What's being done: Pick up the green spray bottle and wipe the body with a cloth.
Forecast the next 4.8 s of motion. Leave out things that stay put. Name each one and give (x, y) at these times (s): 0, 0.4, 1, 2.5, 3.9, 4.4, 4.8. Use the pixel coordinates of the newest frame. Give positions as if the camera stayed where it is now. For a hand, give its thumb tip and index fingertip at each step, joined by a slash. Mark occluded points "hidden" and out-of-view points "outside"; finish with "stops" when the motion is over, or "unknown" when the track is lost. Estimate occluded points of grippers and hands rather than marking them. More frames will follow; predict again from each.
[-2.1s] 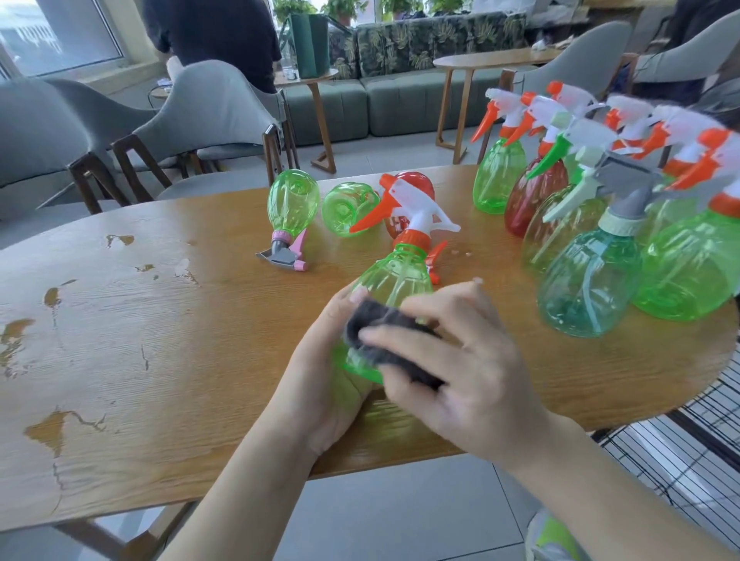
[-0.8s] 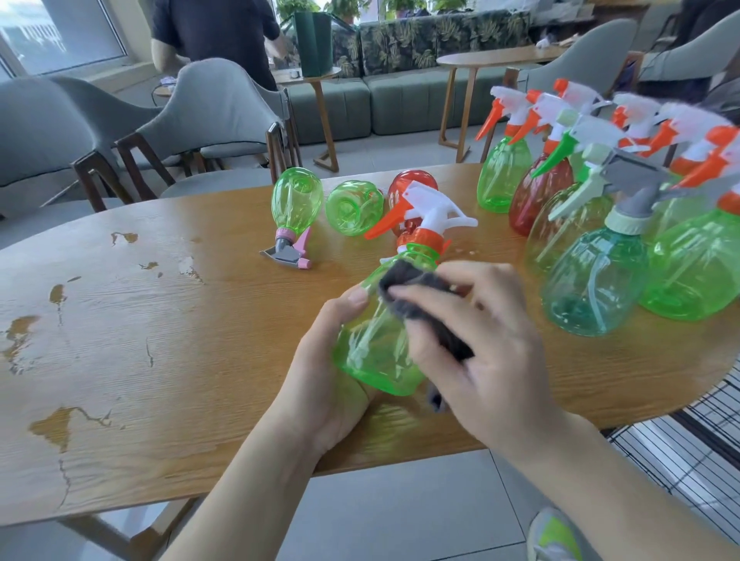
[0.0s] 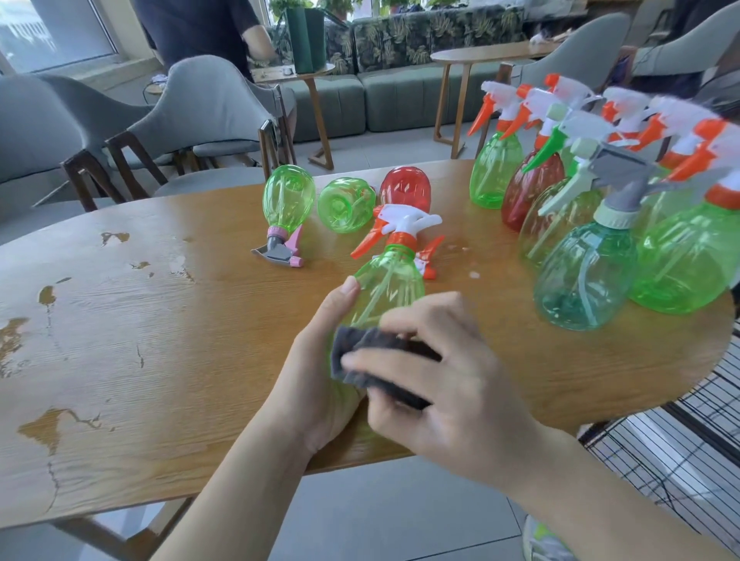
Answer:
green spray bottle with white and orange trigger: (384, 301) (390, 313) (396, 313) (381, 303) (384, 300) (389, 311) (384, 293)
dark gray cloth: (382, 359) (442, 295) (457, 296) (372, 382) (379, 370) (447, 296) (396, 337)
left hand: (359, 285)/(415, 317) (364, 287)/(409, 279) (378, 292)/(408, 288) (348, 286)/(401, 299) (357, 287)/(410, 289) (379, 298)/(400, 279) (370, 290)/(405, 299)
right hand: (378, 354)/(356, 342) (435, 277)/(419, 254) (444, 282)/(428, 257) (369, 372)/(343, 361) (377, 358)/(353, 342) (430, 281)/(419, 258) (392, 334)/(376, 321)

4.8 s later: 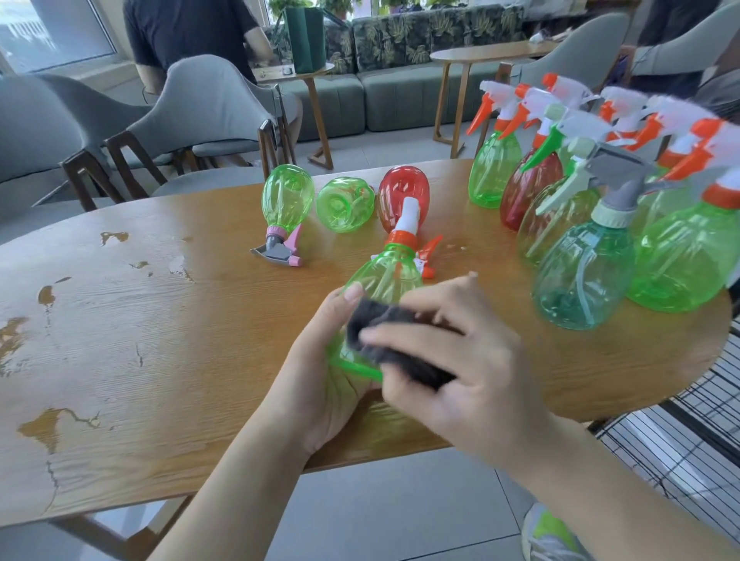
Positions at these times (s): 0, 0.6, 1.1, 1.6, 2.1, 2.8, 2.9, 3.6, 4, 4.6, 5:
green spray bottle with white and orange trigger: (382, 291) (390, 318) (382, 295) (389, 317) (396, 311) (390, 315) (385, 312) (376, 288) (387, 312) (378, 298) (374, 316)
dark gray cloth: (393, 335) (454, 289) (396, 329) (444, 288) (451, 295) (447, 286) (442, 295) (378, 327) (444, 292) (376, 361) (428, 288)
left hand: (368, 289)/(403, 298) (376, 288)/(411, 281) (363, 287)/(414, 299) (365, 290)/(411, 284) (381, 290)/(413, 284) (364, 286)/(399, 280) (366, 278)/(395, 278) (359, 287)/(404, 299) (375, 287)/(395, 280) (357, 284)/(404, 295) (351, 294)/(384, 277)
right hand: (389, 333)/(374, 320) (440, 277)/(428, 252) (392, 335)/(375, 318) (432, 274)/(419, 248) (429, 289)/(415, 263) (433, 273)/(422, 246) (427, 284)/(414, 258) (380, 334)/(361, 310) (428, 284)/(414, 256) (369, 356)/(351, 340) (414, 273)/(402, 247)

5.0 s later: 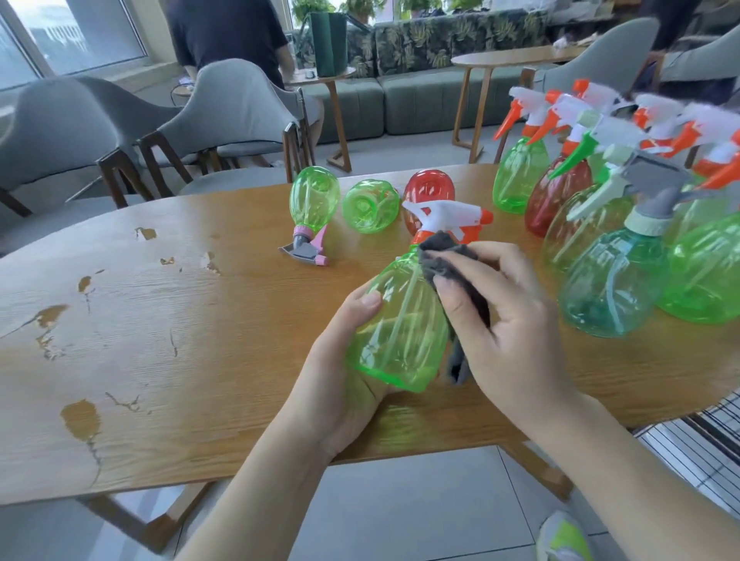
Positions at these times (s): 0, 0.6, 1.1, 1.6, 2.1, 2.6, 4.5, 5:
green spray bottle with white and orange trigger: (405, 315) (360, 314) (341, 307) (362, 320) (368, 301) (376, 312) hidden hidden
dark gray cloth: (460, 289) (404, 298) (350, 322) (407, 307) (370, 357) (429, 313) hidden hidden
left hand: (385, 293)/(414, 277) (335, 303)/(372, 292) (326, 302)/(372, 306) (350, 303)/(374, 296) (343, 290)/(397, 312) (359, 297)/(372, 289) unknown
right hand: (448, 275)/(435, 249) (384, 286)/(371, 264) (350, 323)/(338, 298) (400, 300)/(386, 272) (382, 348)/(367, 334) (424, 293)/(415, 272) unknown

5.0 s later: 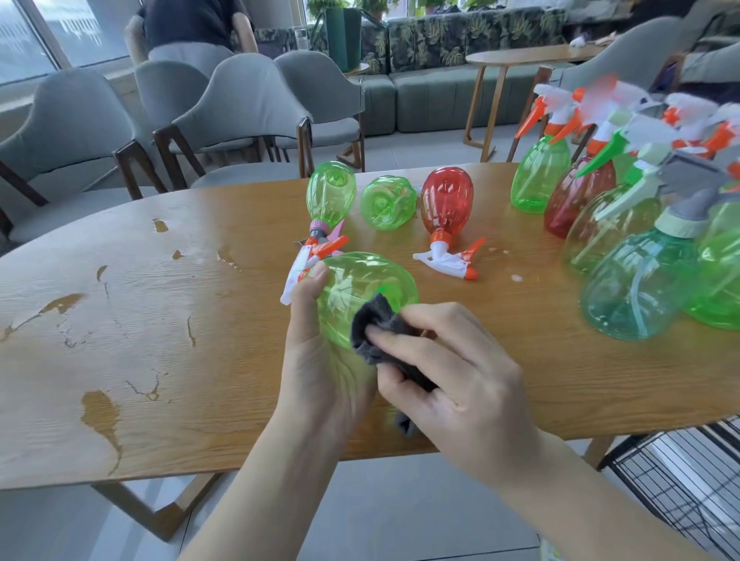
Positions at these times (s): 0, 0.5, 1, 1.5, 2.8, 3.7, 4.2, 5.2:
green spray bottle with white and orange trigger: hidden (371, 302) (404, 317) (412, 320) (392, 310) (396, 313) (399, 307) (401, 309)
dark gray cloth: hidden (474, 282) (474, 244) (488, 246) (481, 294) (471, 294) (494, 259) (452, 317)

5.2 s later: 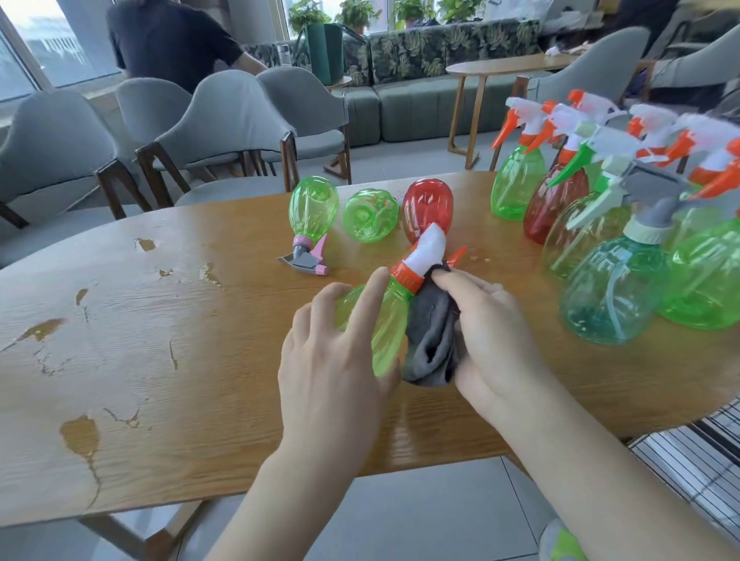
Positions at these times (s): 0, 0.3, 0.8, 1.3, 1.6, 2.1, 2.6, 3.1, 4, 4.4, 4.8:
green spray bottle with white and orange trigger: (382, 324) (394, 319) (408, 335) (395, 323) (403, 340) (374, 321) (405, 323) (397, 332) (406, 325) (402, 323) (400, 322)
dark gray cloth: (431, 330) (445, 325) (451, 326) (435, 302) (416, 275) (453, 283) (450, 222) (393, 245) (471, 250) (470, 263) (470, 293)
left hand: (397, 370)/(377, 276) (439, 410)/(403, 292) (446, 379)/(411, 293) (436, 364)/(385, 276) (442, 372)/(402, 274) (413, 359)/(369, 276) (435, 374)/(409, 275) (436, 367)/(399, 290) (434, 377)/(407, 279) (432, 375)/(403, 278) (427, 373)/(403, 281)
right hand: (430, 273)/(418, 281) (405, 251)/(416, 285) (415, 262)/(405, 280) (423, 269)/(422, 256) (398, 271)/(397, 264) (440, 279)/(436, 271) (444, 213)/(444, 201) (394, 251)/(394, 239) (455, 246)/(466, 249) (449, 258)/(458, 262) (457, 271)/(468, 274)

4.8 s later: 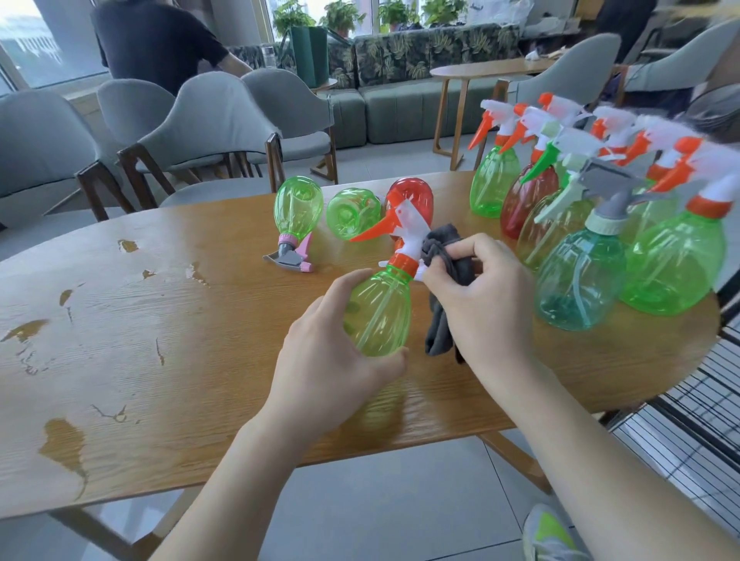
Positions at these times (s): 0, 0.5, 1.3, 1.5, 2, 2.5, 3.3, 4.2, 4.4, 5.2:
green spray bottle with white and orange trigger: (382, 315) (449, 311) (652, 302) (654, 290) (654, 291) (658, 301) stops
dark gray cloth: (445, 283) (541, 357) outside outside outside (499, 350) (391, 312) (417, 348) (422, 349) (417, 317)
green spray bottle with gray and pink trigger: (297, 215) (297, 215) (297, 215) (297, 215) (297, 215) (297, 215) (297, 213) (325, 279) (331, 279) (333, 269)
left hand: (406, 359)/(381, 273) (500, 360)/(433, 280) outside/(645, 316) outside/(645, 314) (727, 366)/(660, 326) (456, 309)/(444, 279) (330, 260)/(299, 260) (365, 217)/(320, 233) (372, 207)/(338, 212) (343, 304)/(321, 251)
right hand: (433, 263)/(443, 266) (550, 299)/(555, 320) outside outside outside (477, 295)/(484, 314) (375, 268)/(376, 282) (396, 299)/(405, 316) (401, 295)/(404, 311) (404, 271)/(401, 285)

